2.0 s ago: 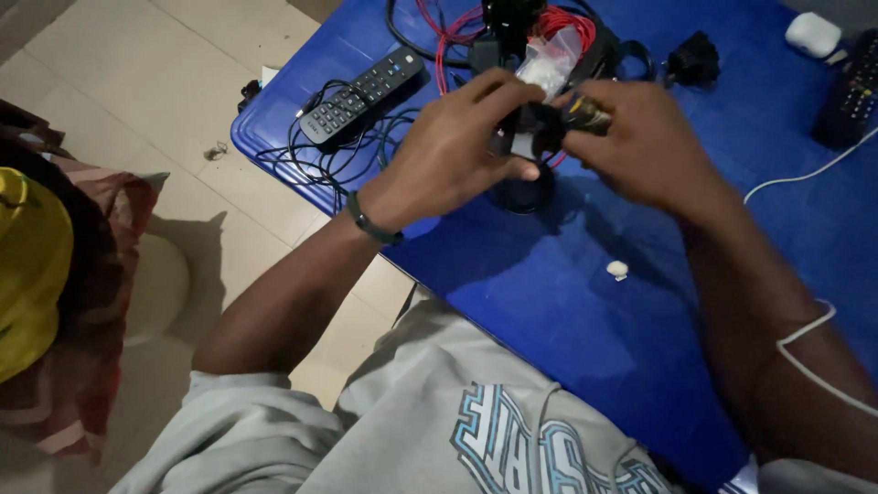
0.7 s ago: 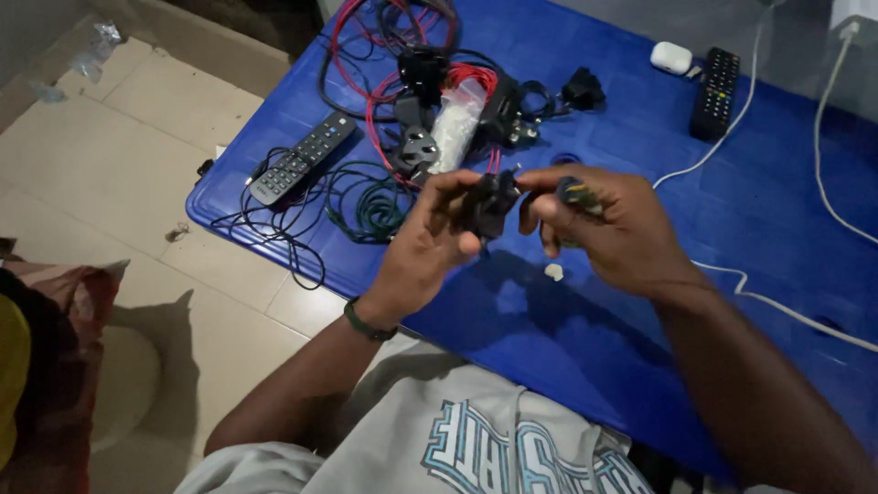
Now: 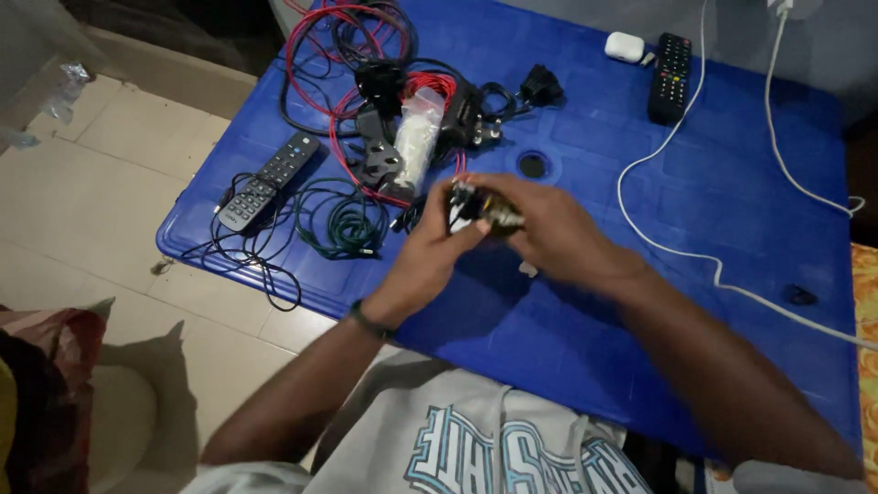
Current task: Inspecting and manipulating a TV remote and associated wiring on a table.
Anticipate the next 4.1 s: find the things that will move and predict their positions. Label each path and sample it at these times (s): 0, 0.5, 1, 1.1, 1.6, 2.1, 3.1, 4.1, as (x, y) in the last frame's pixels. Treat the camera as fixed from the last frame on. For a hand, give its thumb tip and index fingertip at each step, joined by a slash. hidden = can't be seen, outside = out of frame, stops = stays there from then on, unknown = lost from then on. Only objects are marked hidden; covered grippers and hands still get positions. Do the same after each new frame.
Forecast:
black power adapter with thin cord: (465, 204) (567, 133) (549, 135) (548, 136) (550, 146) (555, 152) (548, 143) (566, 148)
yellow and black screwdriver: (501, 214) (598, 152) (597, 154) (593, 154) (592, 154) (597, 158) (591, 163) (623, 134)
left hand: (485, 223)/(471, 173) (581, 156)/(556, 116) (566, 155)/(565, 126) (558, 158)/(564, 120) (555, 166)/(570, 118) (569, 175)/(559, 105) (559, 158)/(565, 103) (577, 174)/(587, 107)
right hand: (495, 227)/(473, 175) (576, 153)/(581, 132) (562, 149)/(573, 137) (562, 150)/(569, 139) (565, 150)/(568, 142) (576, 148)/(582, 147) (558, 155)/(568, 142) (600, 124)/(600, 130)

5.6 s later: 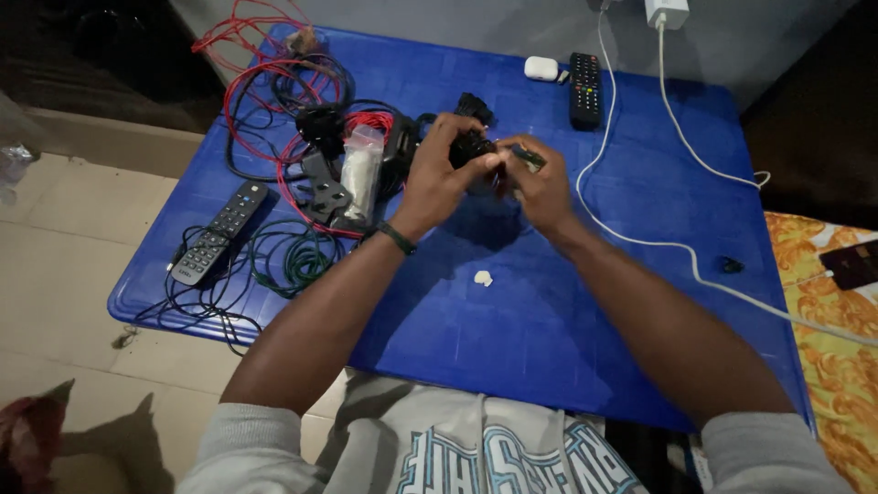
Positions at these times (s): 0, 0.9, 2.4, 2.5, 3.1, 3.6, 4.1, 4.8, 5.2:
black power adapter with thin cord: (471, 150) (459, 136) (483, 168) (482, 164) (490, 169) (482, 167) (499, 179) (485, 160) (475, 173)
yellow and black screwdriver: (525, 156) (556, 153) (530, 152) (530, 148) (542, 145) (551, 202) (544, 158) (557, 211) (566, 172)
left hand: (494, 156)/(477, 126) (481, 140)/(470, 117) (504, 177)/(503, 150) (503, 175)/(500, 146) (506, 177)/(506, 154) (475, 140)/(486, 138) (497, 161)/(512, 153) (471, 140)/(481, 135) (474, 138)/(482, 144)
right hand: (504, 152)/(494, 151) (532, 142)/(529, 156) (507, 165)/(503, 152) (506, 162)/(503, 155) (518, 165)/(522, 162) (539, 229)/(544, 224) (522, 174)/(519, 180) (548, 246)/(562, 244) (557, 198)/(574, 189)

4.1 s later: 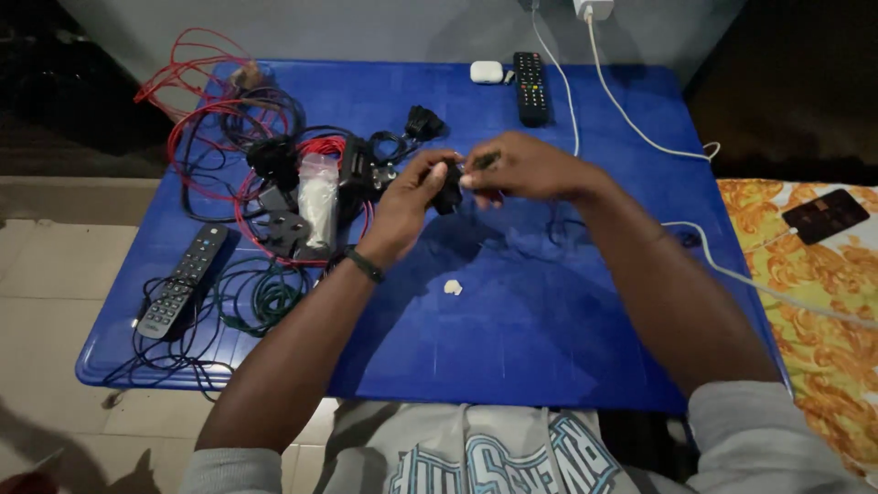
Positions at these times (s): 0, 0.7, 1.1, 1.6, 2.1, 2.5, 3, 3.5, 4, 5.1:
black power adapter with thin cord: (447, 188) (430, 171) (425, 185) (423, 190) (429, 192) (413, 177) (442, 181) (456, 192) (456, 210) (458, 209)
yellow and black screwdriver: (484, 162) (507, 210) (513, 171) (506, 182) (495, 202) (487, 218) (504, 151) (481, 171) (463, 201) (468, 200)
left hand: (443, 170)/(457, 160) (415, 154)/(424, 147) (418, 151)/(427, 156) (415, 155)/(419, 162) (425, 162)/(423, 167) (395, 143)/(405, 152) (446, 192)/(433, 138) (472, 219)/(454, 151) (468, 234)/(465, 173) (474, 236)/(464, 172)
right hand: (465, 181)/(465, 186) (503, 246)/(518, 241) (508, 196)/(523, 186) (491, 210)/(524, 203) (490, 207)/(494, 203) (497, 247)/(504, 234) (493, 131)/(491, 130) (468, 172)/(461, 157) (476, 211)/(466, 199) (481, 211)/(471, 198)

